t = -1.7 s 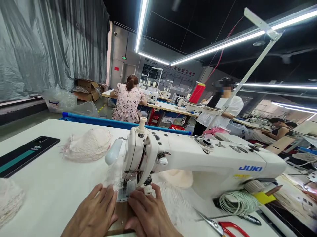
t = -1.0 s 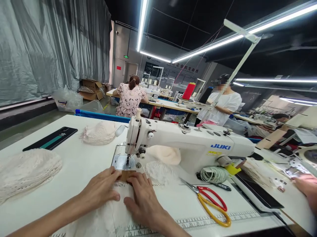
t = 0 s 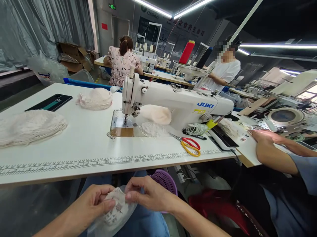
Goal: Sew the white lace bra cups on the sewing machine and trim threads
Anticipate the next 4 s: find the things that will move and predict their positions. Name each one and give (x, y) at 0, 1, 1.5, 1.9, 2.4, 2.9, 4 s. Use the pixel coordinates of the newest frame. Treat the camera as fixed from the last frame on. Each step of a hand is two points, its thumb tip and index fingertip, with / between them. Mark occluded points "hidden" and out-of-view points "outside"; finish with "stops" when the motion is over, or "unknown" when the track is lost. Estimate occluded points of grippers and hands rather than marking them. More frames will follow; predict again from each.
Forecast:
white lace bra cup: (114, 212) (117, 209) (122, 205) (122, 206) (118, 208) (119, 206) (111, 190)
left hand: (121, 201)/(121, 207) (121, 198)/(124, 204) (123, 207)/(123, 207) (126, 198)/(122, 207) (122, 195)/(119, 206) (124, 195)/(120, 205) (116, 181)/(113, 191)
right hand: (126, 196)/(129, 199) (133, 210)/(131, 207) (124, 210)/(133, 203) (123, 211)/(130, 204) (132, 209)/(129, 209) (128, 208)/(129, 206) (115, 185)/(125, 184)

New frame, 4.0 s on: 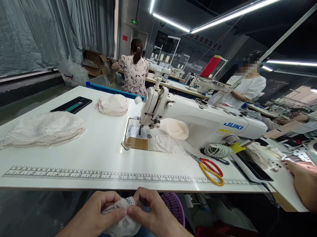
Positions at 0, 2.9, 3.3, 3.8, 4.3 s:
white lace bra cup: (122, 217) (136, 128) (136, 128) (134, 130) (136, 130)
left hand: (130, 208)/(123, 216) (136, 136)/(139, 142) unknown
right hand: (127, 211)/(137, 211) (144, 140)/(143, 138) (138, 144)/(143, 142) (142, 141)/(143, 142) (142, 142)/(143, 140)

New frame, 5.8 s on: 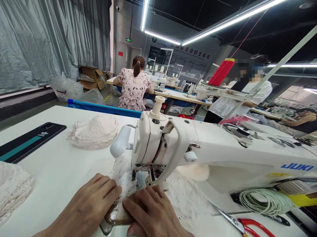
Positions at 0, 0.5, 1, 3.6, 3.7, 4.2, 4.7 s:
left hand: (113, 191)/(120, 196) (115, 200)/(122, 203) (124, 209)/(128, 201) (116, 209)/(123, 212) (119, 201)/(127, 205) (124, 195)/(133, 195) (124, 196)/(132, 197)
right hand: outside/(128, 201) outside/(126, 203) (133, 209)/(129, 205) (129, 234)/(133, 200) (132, 235)/(133, 199) (138, 229)/(137, 197) (140, 210)/(139, 199)

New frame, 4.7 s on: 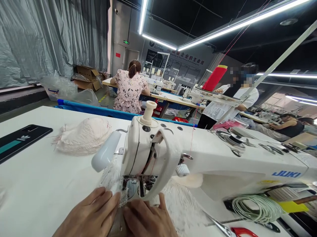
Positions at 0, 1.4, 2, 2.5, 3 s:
white lace bra cup: (110, 183) (110, 203) (106, 197) (107, 202) (105, 199)
left hand: (112, 208)/(121, 208) (122, 212)/(123, 200) (127, 235)/(124, 220) unknown
right hand: (127, 227)/(128, 212) (126, 230)/(130, 189) outside/(129, 216) outside/(128, 225) outside/(130, 227)

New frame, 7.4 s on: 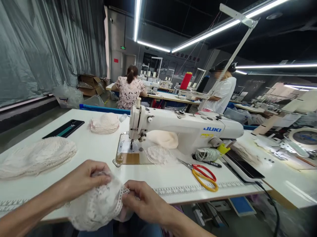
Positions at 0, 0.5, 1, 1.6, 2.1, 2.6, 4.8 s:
white lace bra cup: (99, 203) (108, 170) (108, 163) (106, 164) (110, 155) (112, 152) (174, 178)
left hand: (114, 178)/(109, 184) (126, 155)/(122, 151) (129, 146)/(130, 151) (129, 153)/(131, 155) (128, 147)/(131, 150) (129, 150)/(133, 152) (175, 186)/(176, 184)
right hand: (123, 197)/(124, 204) (136, 158)/(131, 156) (133, 153)/(131, 155) (137, 155)/(135, 158) (137, 149)/(135, 152) (137, 149)/(135, 153) (187, 156)/(184, 158)

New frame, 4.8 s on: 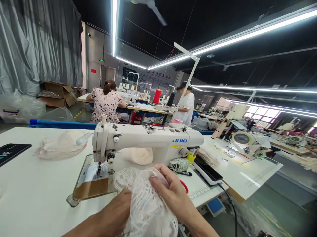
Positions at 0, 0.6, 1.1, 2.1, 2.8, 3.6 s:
white lace bra cup: (146, 201) (135, 179) stops
white lace bra cup: hidden outside outside (92, 206) (90, 201) (88, 198)
left hand: (143, 216)/(145, 211) outside outside (83, 185)/(86, 188) (87, 182)/(83, 193) (91, 177)/(89, 183)
right hand: (151, 177)/(150, 180) outside outside (100, 184)/(102, 182) (98, 183)/(96, 187) (101, 178)/(99, 180)

